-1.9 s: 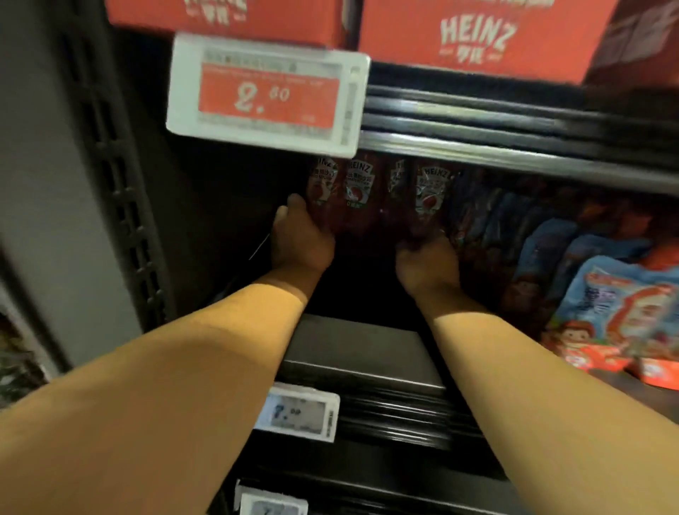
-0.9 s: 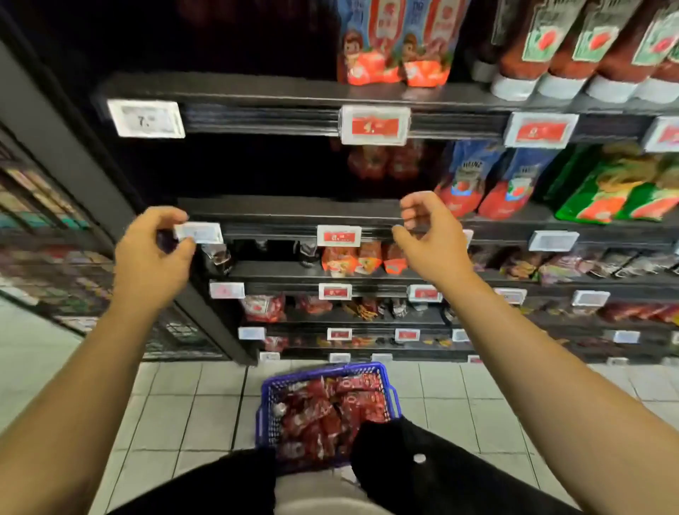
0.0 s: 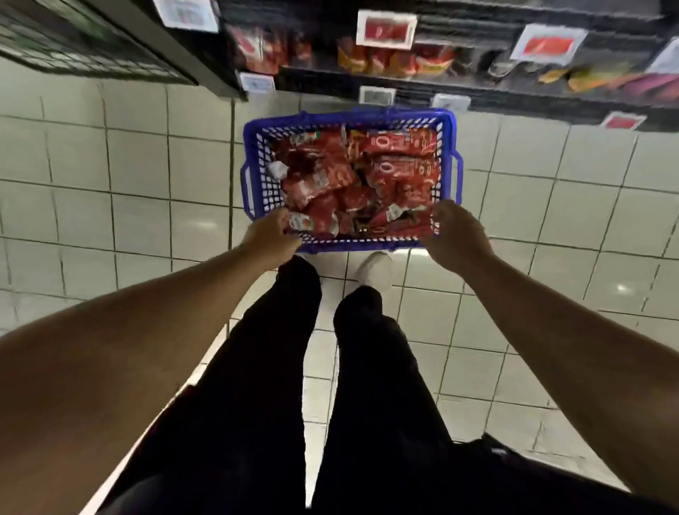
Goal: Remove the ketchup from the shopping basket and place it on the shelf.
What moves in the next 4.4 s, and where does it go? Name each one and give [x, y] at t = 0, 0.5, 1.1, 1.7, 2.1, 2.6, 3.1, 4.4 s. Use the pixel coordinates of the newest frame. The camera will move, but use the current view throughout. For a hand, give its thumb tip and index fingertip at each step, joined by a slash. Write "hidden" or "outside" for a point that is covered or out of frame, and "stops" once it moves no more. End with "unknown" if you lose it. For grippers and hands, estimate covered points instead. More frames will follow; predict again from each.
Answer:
red Heinz ketchup pouch: [403, 170] [396, 169] [403, 216] hidden hidden hidden hidden hidden
left hand: [304, 239]/[296, 222] [342, 193]/[323, 159] [349, 202]/[322, 152] unknown
right hand: [415, 233]/[419, 223] [392, 189]/[402, 155] [403, 192]/[384, 186] unknown

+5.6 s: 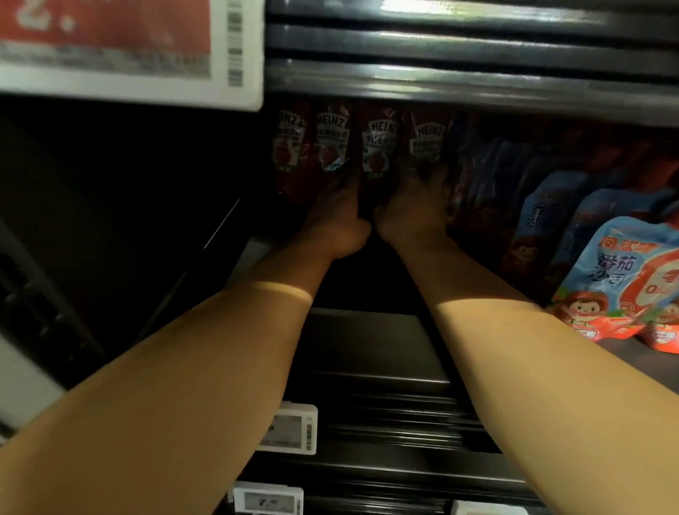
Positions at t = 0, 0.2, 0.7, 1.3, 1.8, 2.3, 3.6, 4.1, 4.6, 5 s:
left hand: [367, 215]/[360, 160] [321, 190]/[298, 154] [322, 191]/[323, 171] [313, 222]/[319, 210] outside/[351, 506] outside outside outside outside outside
right hand: [380, 201]/[405, 154] [379, 197]/[405, 165] [375, 209]/[383, 175] [448, 286]/[453, 266] outside outside outside outside outside outside

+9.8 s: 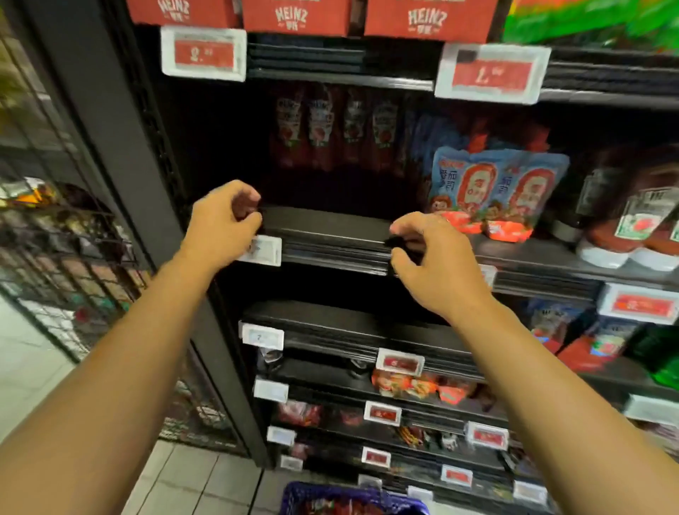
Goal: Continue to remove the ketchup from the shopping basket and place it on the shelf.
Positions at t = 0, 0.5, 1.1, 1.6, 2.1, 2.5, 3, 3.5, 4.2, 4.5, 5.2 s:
red Heinz ketchup pouch: outside outside outside outside outside outside [359, 451] [301, 246] [338, 145] [336, 139] [334, 135]
red Heinz ketchup pouch: hidden outside outside outside outside outside [441, 462] [409, 278] [378, 195] [382, 166] [372, 140]
left hand: [254, 217]/[259, 201] [303, 497]/[311, 485] outside outside outside outside [371, 473]/[359, 436] [313, 254]/[317, 235] [336, 145]/[337, 131] [340, 149]/[333, 124] [328, 156]/[316, 126]
right hand: [395, 251]/[389, 231] [451, 487]/[448, 477] outside outside outside outside [429, 464]/[422, 443] [396, 268]/[394, 257] [364, 180]/[372, 188] [366, 152]/[382, 152] [362, 135]/[395, 125]

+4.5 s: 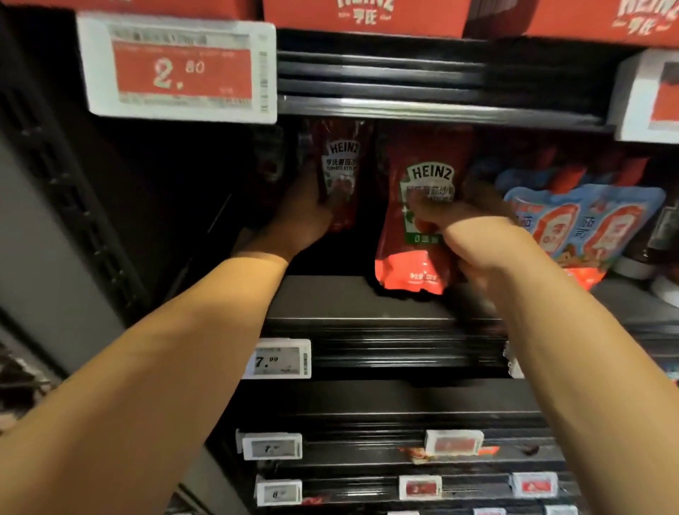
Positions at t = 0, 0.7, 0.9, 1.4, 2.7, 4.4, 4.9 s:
red Heinz ketchup pouch: [341, 173] [334, 167] [337, 166] [352, 163] stops
red Heinz ketchup pouch: [422, 210] [381, 169] [385, 164] [400, 159] [398, 165] stops
left hand: [349, 186]/[333, 153] [329, 194]/[308, 156] [324, 190]/[311, 147] [330, 195]/[328, 168] [309, 182]/[249, 167] outside unknown
right hand: [403, 195]/[417, 191] [371, 164]/[404, 149] [372, 179]/[416, 155] [389, 196]/[424, 149] [363, 209]/[413, 160] outside outside

